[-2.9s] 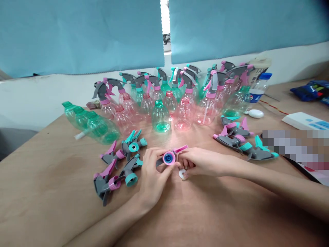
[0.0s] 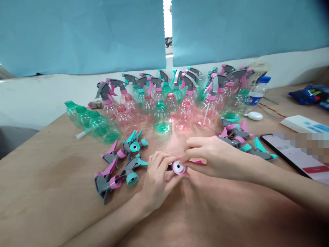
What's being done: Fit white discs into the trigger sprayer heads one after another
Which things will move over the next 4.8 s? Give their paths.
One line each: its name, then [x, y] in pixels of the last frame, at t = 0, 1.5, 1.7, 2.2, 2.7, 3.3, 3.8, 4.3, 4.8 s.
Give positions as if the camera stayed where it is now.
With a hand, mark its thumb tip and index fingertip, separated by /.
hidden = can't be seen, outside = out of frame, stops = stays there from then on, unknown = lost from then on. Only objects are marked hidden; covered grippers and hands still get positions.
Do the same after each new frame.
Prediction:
pink and grey trigger sprayer head: [177, 167] [179, 171] [179, 172] [180, 169] [175, 166] [176, 167] [175, 165] [178, 171] [208, 146]
left hand: [185, 174]/[180, 163] [188, 175]/[182, 165] [188, 175]/[182, 165] [187, 174]/[183, 165] [185, 168]/[179, 159] [177, 168]/[179, 163] [184, 170]/[177, 157] [185, 173]/[178, 158] [179, 168]/[178, 164]
right hand: [187, 162]/[186, 166] [186, 171]/[184, 171] [185, 172]/[185, 172] [185, 173]/[189, 171] [182, 161]/[184, 165] [182, 170]/[186, 171] [184, 163]/[189, 163] [179, 180]/[181, 171] [212, 150]/[208, 147]

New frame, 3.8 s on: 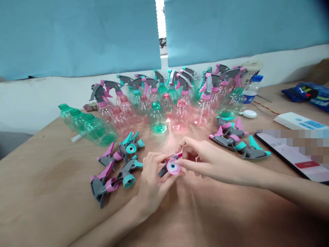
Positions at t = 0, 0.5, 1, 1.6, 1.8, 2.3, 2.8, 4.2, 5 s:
pink and grey trigger sprayer head: [171, 166] [175, 172] [204, 145] [221, 138] stops
teal and grey trigger sprayer head: [129, 171] [129, 171] [129, 171] [129, 171] [129, 171] [129, 171] [138, 181] [192, 170] [182, 163]
small white disc: hidden hidden hidden hidden hidden hidden hidden [198, 175] [188, 166]
pink and grey trigger sprayer head: [102, 187] [102, 187] [102, 187] [103, 191] [106, 190] [94, 194] [103, 198] [120, 179] [120, 179]
left hand: [180, 171]/[173, 158] [181, 174]/[174, 159] [175, 169]/[174, 165] [111, 196]/[110, 178] [113, 195]/[113, 183] [97, 201]/[98, 191] [106, 203]/[108, 196] [198, 181]/[199, 171] [187, 171]/[187, 168]
right hand: [179, 164]/[183, 164] [175, 181]/[177, 172] [207, 149]/[204, 146] [227, 144]/[234, 137] [219, 149]/[223, 138] [147, 202]/[139, 169] [151, 177]/[145, 176] [201, 155]/[195, 142] [196, 183]/[187, 165]

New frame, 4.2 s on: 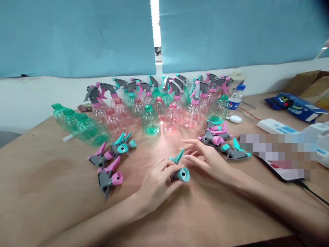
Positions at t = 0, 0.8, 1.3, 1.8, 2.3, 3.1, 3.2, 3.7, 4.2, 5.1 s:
teal and grey trigger sprayer head: [179, 170] [171, 164] [173, 165] [173, 165] [171, 164] [172, 165] [172, 165] [173, 165] [175, 167] [176, 169]
small white disc: [184, 174] [175, 166] [177, 167] [176, 168] [175, 167] [176, 167] [175, 167] [176, 167] [178, 169] [181, 171]
left hand: [184, 180]/[185, 170] [175, 170]/[174, 167] [175, 171]/[175, 167] [175, 173]/[174, 167] [174, 169]/[172, 168] [175, 171]/[173, 170] [176, 172]/[173, 169] [179, 172]/[174, 169] [178, 173]/[178, 169] [180, 180]/[181, 170]
right hand: [187, 155]/[183, 143] [181, 181]/[175, 165] [181, 180]/[176, 166] [184, 176]/[178, 166] [182, 178]/[176, 163] [180, 179]/[176, 167] [181, 177]/[176, 166] [180, 173]/[176, 166] [181, 166]/[181, 170] [182, 169]/[184, 175]

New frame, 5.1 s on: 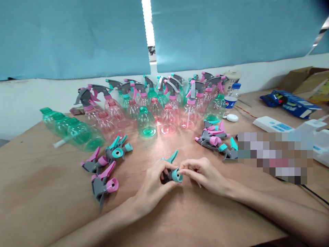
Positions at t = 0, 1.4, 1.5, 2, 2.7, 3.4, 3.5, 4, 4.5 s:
teal and grey trigger sprayer head: [173, 172] [172, 166] [172, 166] [172, 166] [174, 169] [176, 171] stops
small white disc: [179, 175] [176, 169] [177, 169] [186, 160] [185, 169] [179, 174] stops
left hand: [178, 183]/[178, 174] [177, 175]/[174, 169] [178, 175]/[174, 169] [178, 177]/[175, 170] [178, 180]/[177, 171] stops
right hand: [180, 173]/[182, 179] [179, 177]/[181, 175] [179, 176]/[181, 174] [182, 161]/[180, 159] [184, 171]/[182, 171] [182, 174]/[173, 169] [183, 175]/[173, 165] [187, 178]/[182, 174] [188, 178]/[184, 174]

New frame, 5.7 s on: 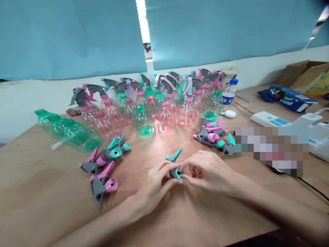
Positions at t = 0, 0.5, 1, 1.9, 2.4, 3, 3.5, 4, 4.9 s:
teal and grey trigger sprayer head: [176, 170] [175, 168] [172, 168] [170, 167] [172, 167] [177, 165] [182, 154] [223, 143] [210, 139]
small white disc: [179, 173] [178, 172] [175, 171] [173, 169] [174, 169] [179, 167] [184, 156] hidden hidden
left hand: [177, 179]/[182, 169] [177, 179]/[183, 167] [173, 176]/[177, 167] [171, 174]/[174, 169] [174, 176]/[176, 167] [181, 174]/[182, 165] [184, 163]/[184, 154] [200, 163]/[195, 152] [190, 170]/[193, 167]
right hand: [185, 174]/[181, 171] [183, 172]/[181, 171] [179, 186]/[180, 172] [181, 190]/[173, 173] [181, 185]/[178, 169] [182, 179]/[179, 165] [181, 165]/[186, 153] [229, 140]/[230, 133] [211, 144]/[211, 137]

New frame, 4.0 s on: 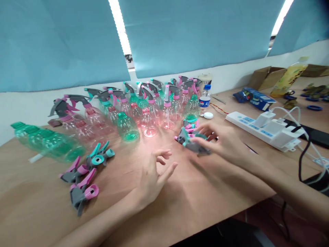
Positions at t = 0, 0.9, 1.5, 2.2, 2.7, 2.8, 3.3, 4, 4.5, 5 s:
teal and grey trigger sprayer head: [197, 144] [189, 141] [204, 144] stops
pink and grey trigger sprayer head: [83, 193] [83, 193] [82, 201] [141, 171] [154, 163] [154, 163] [154, 160] [155, 162] [157, 163] [157, 163]
left hand: [173, 164]/[168, 154] [166, 171]/[169, 168] [95, 204]/[93, 185] [147, 176]/[147, 169] [159, 168]/[163, 159] [160, 169]/[163, 158] [158, 167]/[159, 159] [159, 169]/[163, 159] [160, 169]/[165, 160] [159, 170]/[164, 163]
right hand: [194, 141]/[197, 134] [186, 146]/[187, 139] [124, 185]/[125, 179] [153, 159]/[153, 158] [164, 160]/[162, 156] [165, 164]/[162, 160] [161, 177]/[157, 162] [162, 172]/[159, 162] [162, 173]/[160, 163] [160, 174]/[157, 165]

